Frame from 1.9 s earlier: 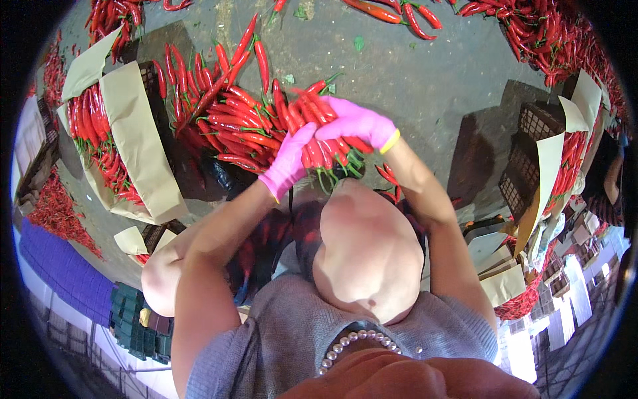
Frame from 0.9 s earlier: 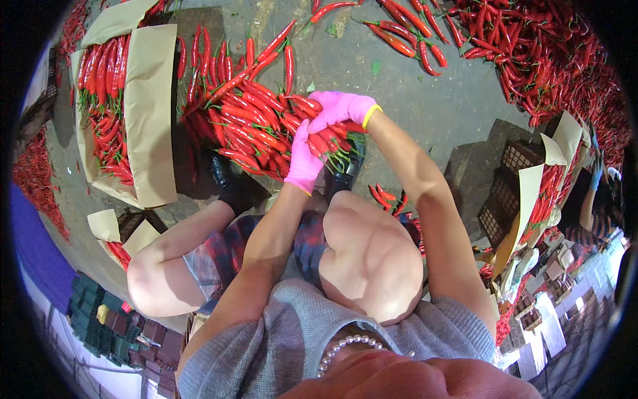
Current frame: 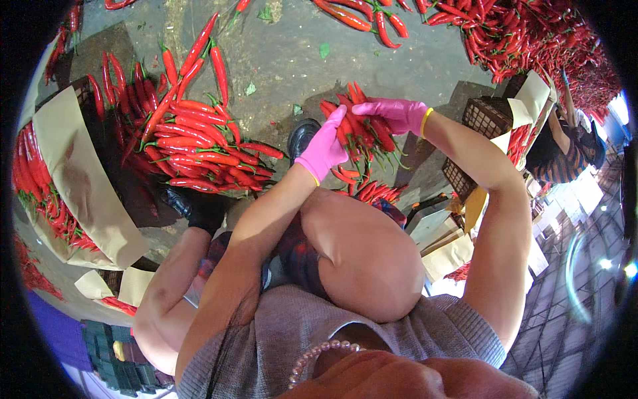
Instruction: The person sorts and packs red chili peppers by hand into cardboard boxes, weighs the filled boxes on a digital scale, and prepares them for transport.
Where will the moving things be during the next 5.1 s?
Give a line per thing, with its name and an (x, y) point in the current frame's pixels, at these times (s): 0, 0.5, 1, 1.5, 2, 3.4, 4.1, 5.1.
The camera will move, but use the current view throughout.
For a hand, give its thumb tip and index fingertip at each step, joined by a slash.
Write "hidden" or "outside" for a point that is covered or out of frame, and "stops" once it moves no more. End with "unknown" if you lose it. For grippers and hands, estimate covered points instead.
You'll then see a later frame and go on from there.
bunch of red chili peppers: (359, 124) (358, 127) (361, 136) (284, 13) (298, 31) (39, 247) (73, 235) (70, 239)
left hand: (347, 108)/(364, 110) (345, 112)/(367, 114) (349, 123)/(370, 122) (280, 8)/outside (300, 27)/(281, 0) (42, 249)/(30, 221) (75, 248)/(70, 227) (90, 253)/(85, 228)
right hand: (354, 111)/(348, 120) (350, 111)/(341, 123) (350, 127)/(341, 143) (291, 18)/outside (308, 33)/(291, 5) unknown

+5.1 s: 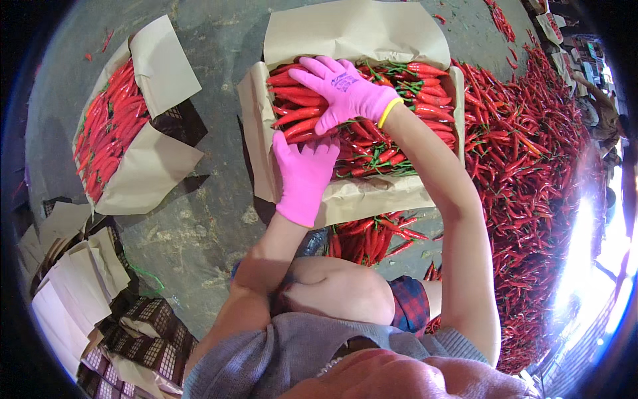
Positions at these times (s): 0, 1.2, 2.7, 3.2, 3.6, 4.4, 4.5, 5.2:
bunch of red chili peppers: (309, 103) (312, 116) (312, 116) (312, 116) (312, 116) hidden hidden hidden
bunch of red chili peppers: hidden hidden hidden hidden hidden (391, 155) (396, 157) (403, 167)
left hand: (281, 129)/(300, 123) (278, 100)/(273, 81) (339, 231)/(348, 219) (364, 180)/(368, 171) (376, 216)/(377, 206) (383, 163)/(382, 154) (388, 169)/(389, 160) (398, 178)/(402, 168)
right hand: (321, 129)/(295, 71) (367, 92)/(370, 72) (397, 114)/(398, 90) (400, 246)/(401, 243) (395, 250)/(397, 244) (410, 223)/(415, 221) (411, 224)/(419, 221) (395, 234)/(395, 229)

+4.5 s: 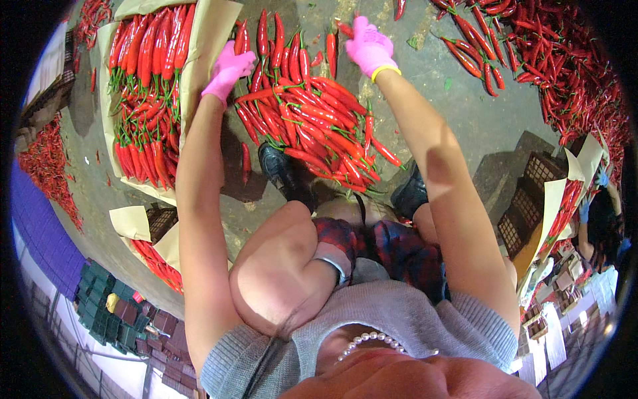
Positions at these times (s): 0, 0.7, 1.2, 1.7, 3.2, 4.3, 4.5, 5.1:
bunch of red chili peppers: (241, 42) (243, 42) (250, 48) (257, 55) (361, 23) (412, 91) (434, 124) (413, 130)
left hand: (252, 55)/(247, 48) (252, 53)/(250, 41) (278, 69)/(280, 58) (266, 67)/(268, 54) (355, 22)/(355, 19) (415, 96)/(416, 84) (434, 133)/(434, 119) (416, 135)/(418, 120)
right hand: (353, 40)/(361, 26) (349, 70)/(344, 66) (354, 81)/(333, 70) (352, 79)/(338, 72) (369, 19)/(371, 14) (415, 88)/(402, 64) (438, 127)/(427, 112) (421, 134)/(407, 104)

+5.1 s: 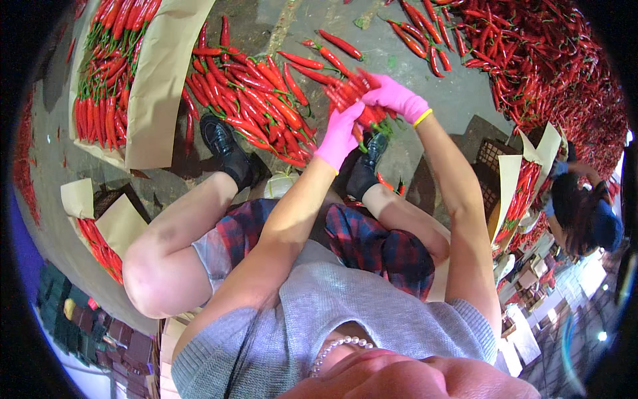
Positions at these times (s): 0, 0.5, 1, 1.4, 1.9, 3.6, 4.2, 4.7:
bunch of red chili peppers: (357, 100) (323, 96) (310, 52) (353, 124) (345, 108) (375, 19) (372, 60) (400, 32)
left hand: (360, 103)/(363, 92) (314, 89)/(316, 82) (311, 53)/(317, 46) (350, 125)/(352, 123) (345, 111)/(347, 101) (381, 18)/(381, 14) (373, 66)/(380, 65) (409, 34)/(403, 34)
right hand: (364, 101)/(353, 76) (314, 88)/(316, 72) (317, 54)/(321, 28) (358, 127)/(350, 112) (349, 110)/(343, 92) (382, 22)/(371, 8) (382, 72)/(388, 43) (403, 37)/(401, 28)

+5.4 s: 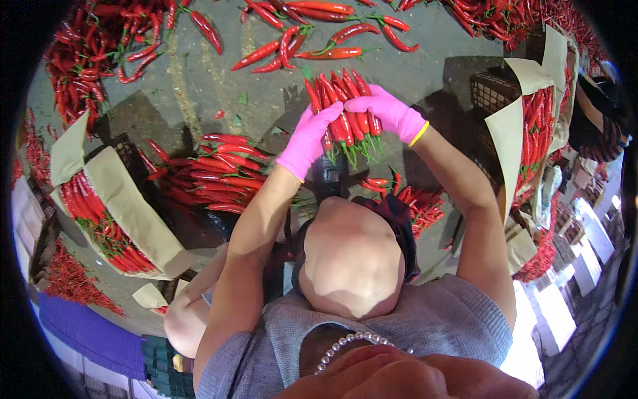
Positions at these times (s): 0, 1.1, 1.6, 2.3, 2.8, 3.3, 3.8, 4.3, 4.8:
bunch of red chili peppers: (344, 110) (309, 105) (119, 357) (139, 309) (137, 295) (134, 317) stops
left hand: (337, 103)/(343, 96) (325, 115)/(323, 90) (123, 258)/(116, 226) (141, 258)/(136, 241) (166, 243)/(150, 242) (146, 280)/(139, 281) (137, 272)/(129, 274) (146, 266)/(135, 265) (165, 269)/(159, 270)
right hand: (348, 109)/(336, 97) (327, 119)/(324, 72) (123, 266)/(85, 229) (139, 265)/(136, 259) (149, 246)/(131, 267) (127, 260)/(125, 264) (121, 244)/(120, 245) (146, 248)/(142, 263) (145, 248)/(141, 263)

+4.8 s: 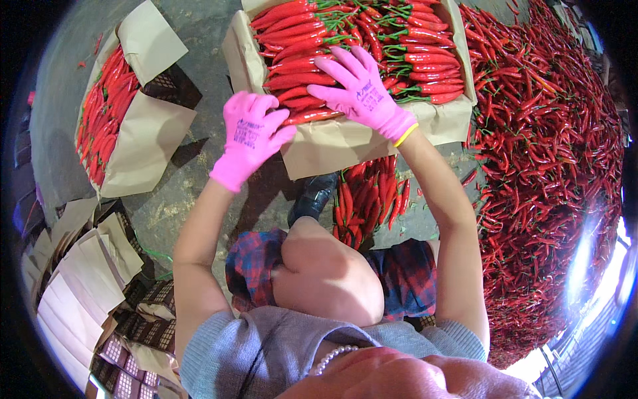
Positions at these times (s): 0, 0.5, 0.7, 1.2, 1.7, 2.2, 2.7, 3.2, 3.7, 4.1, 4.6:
single red chili pepper: hidden hidden hidden hidden hidden hidden hidden (286, 126) (242, 135) (312, 158) (322, 141)
left hand: (290, 131)/(283, 116) (307, 121)/(298, 105) (318, 117)/(309, 66) (245, 95)/(226, 68) (255, 85)/(253, 62) (287, 97)/(288, 82) (287, 92)/(287, 77) (294, 117)/(285, 86) (257, 121)/(254, 103) (317, 153)/(328, 126) (328, 142)/(334, 106)
right hand: (330, 104)/(308, 87) (333, 100)/(330, 68) (342, 75)/(351, 54) (342, 83)/(345, 56) (341, 61)/(344, 36) (334, 81)/(332, 73) (351, 89)/(354, 80) (313, 125)/(315, 109) (335, 99)/(340, 84) (342, 102)/(340, 86) (347, 87)/(338, 66)

